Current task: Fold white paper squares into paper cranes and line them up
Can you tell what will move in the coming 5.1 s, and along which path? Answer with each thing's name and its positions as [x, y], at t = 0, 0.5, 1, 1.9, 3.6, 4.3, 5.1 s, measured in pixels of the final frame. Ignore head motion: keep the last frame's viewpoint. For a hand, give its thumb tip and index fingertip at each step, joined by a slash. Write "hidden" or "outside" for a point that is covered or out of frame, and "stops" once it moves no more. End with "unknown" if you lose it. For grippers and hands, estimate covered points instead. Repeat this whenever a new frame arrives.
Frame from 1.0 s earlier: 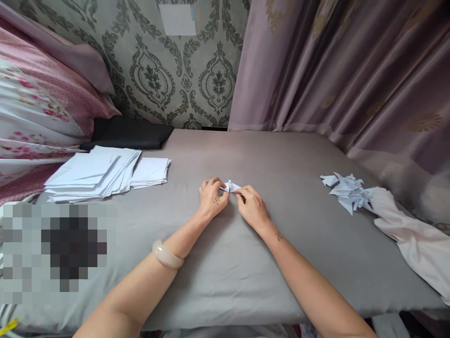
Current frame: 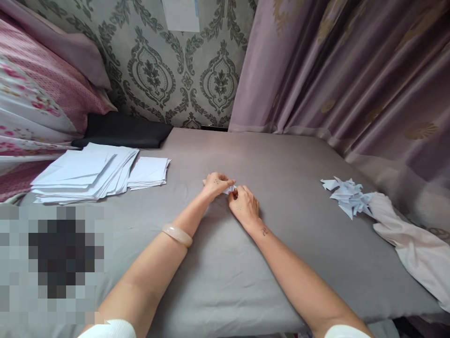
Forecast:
white paper crane: [231, 190] [233, 185] [283, 152] stops
right hand: [233, 193]/[233, 195] [239, 187]/[238, 190] [283, 154]/[286, 156] [261, 193]/[260, 187] [279, 161]/[279, 163] [261, 191]/[261, 186] [262, 193]/[261, 188]

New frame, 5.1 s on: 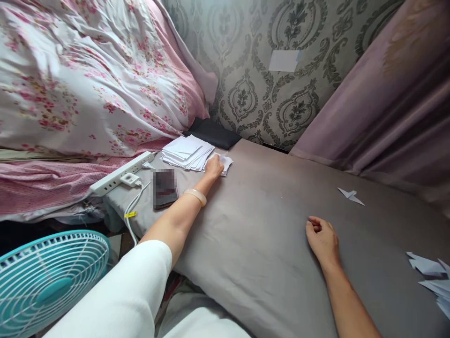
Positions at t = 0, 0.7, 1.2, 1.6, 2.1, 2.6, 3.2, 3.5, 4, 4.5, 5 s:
white paper square: [221, 164] [278, 210] [276, 216] [278, 216] [277, 214] [275, 214] [276, 213] [276, 214] [287, 217] [286, 215] [279, 215]
left hand: [220, 161]/[220, 159] [273, 199]/[274, 201] [275, 202]/[272, 197] [267, 222]/[265, 223] [265, 212]/[257, 217] [262, 211]/[256, 214] [268, 217]/[270, 221] [272, 218]/[270, 220] [283, 212]/[280, 216] [277, 211]/[278, 214] [273, 220]/[269, 222]
right hand: [309, 224]/[309, 219] [290, 224]/[286, 209] [284, 228]/[277, 226] [281, 231]/[276, 227] [286, 223]/[284, 227] [285, 223]/[289, 230] [289, 226]/[277, 216] [285, 228]/[277, 216] [298, 214]/[293, 214] [293, 224]/[284, 219] [282, 223]/[279, 225]

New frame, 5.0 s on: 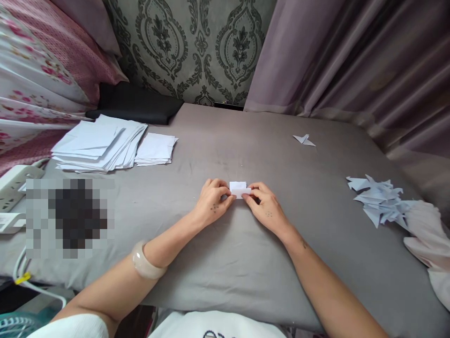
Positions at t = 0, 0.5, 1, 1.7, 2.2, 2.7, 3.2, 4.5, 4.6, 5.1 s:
left hand: [234, 196]/[232, 199] [233, 192]/[229, 198] [233, 192]/[232, 189] [235, 197]/[230, 198] [237, 194]/[236, 196] [236, 187]/[235, 196] [233, 198]/[233, 200] [228, 194]/[227, 193] [227, 194]/[227, 193] [232, 194]/[234, 196]
right hand: [245, 196]/[242, 198] [243, 191]/[248, 198] [243, 192]/[247, 193] [248, 199]/[239, 191] [248, 192]/[242, 188] [250, 197]/[239, 191] [246, 198]/[243, 198] [249, 195]/[252, 197] [251, 195]/[254, 196] [256, 198]/[250, 193]

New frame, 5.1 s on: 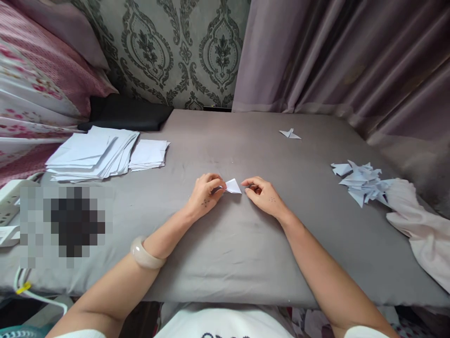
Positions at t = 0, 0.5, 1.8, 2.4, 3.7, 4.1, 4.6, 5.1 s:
white paper square: [233, 187] [237, 183] [225, 187] [237, 186] [223, 180] [223, 177] stops
left hand: [224, 189]/[226, 190] [232, 190]/[233, 185] [223, 176]/[221, 179] [231, 183]/[227, 177] [219, 185]/[220, 171] [225, 191]/[226, 193] [225, 185]/[223, 190] [225, 183]/[223, 185]
right hand: [247, 190]/[242, 186] [243, 185]/[240, 182] [237, 186]/[232, 189] [237, 186]/[242, 193] [243, 191]/[233, 186] [240, 190]/[234, 186] [240, 186]/[237, 187] [240, 184]/[240, 186]

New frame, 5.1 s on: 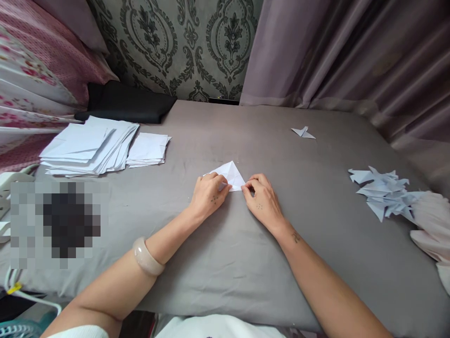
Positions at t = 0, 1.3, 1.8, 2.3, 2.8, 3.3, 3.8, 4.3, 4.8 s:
left hand: [229, 186]/[226, 187] [224, 190]/[225, 194] [230, 184]/[223, 167] [232, 193]/[235, 191] [235, 199]/[239, 192] [241, 200]/[248, 189] [233, 192]/[231, 196] [224, 186]/[231, 171] [235, 197]/[232, 198]
right hand: [245, 188]/[245, 190] [245, 198]/[231, 192] [246, 199]/[230, 193] [248, 201]/[234, 194] [263, 203]/[246, 198] [261, 202]/[247, 199] [257, 184]/[252, 181] [252, 188]/[240, 187] [251, 198]/[248, 198]

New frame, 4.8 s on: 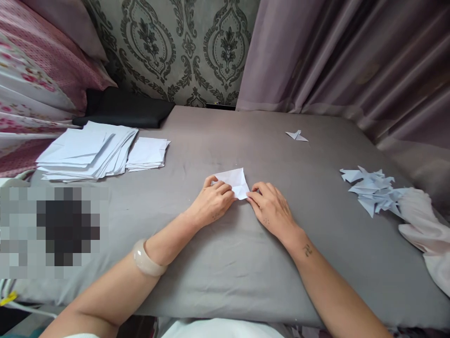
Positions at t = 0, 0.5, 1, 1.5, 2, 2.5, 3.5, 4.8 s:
left hand: [235, 197]/[232, 199] [236, 190]/[234, 191] [235, 191]/[233, 192] [233, 195]/[222, 197] [224, 195]/[225, 191] [237, 193]/[235, 191] [233, 200]/[245, 201] [232, 194]/[246, 191]
right hand: [250, 198]/[247, 199] [250, 196]/[250, 199] [252, 199]/[240, 199] [253, 204]/[242, 203] [256, 207]/[239, 196] [255, 207]/[239, 200] [268, 202]/[256, 205] [249, 194]/[247, 190]

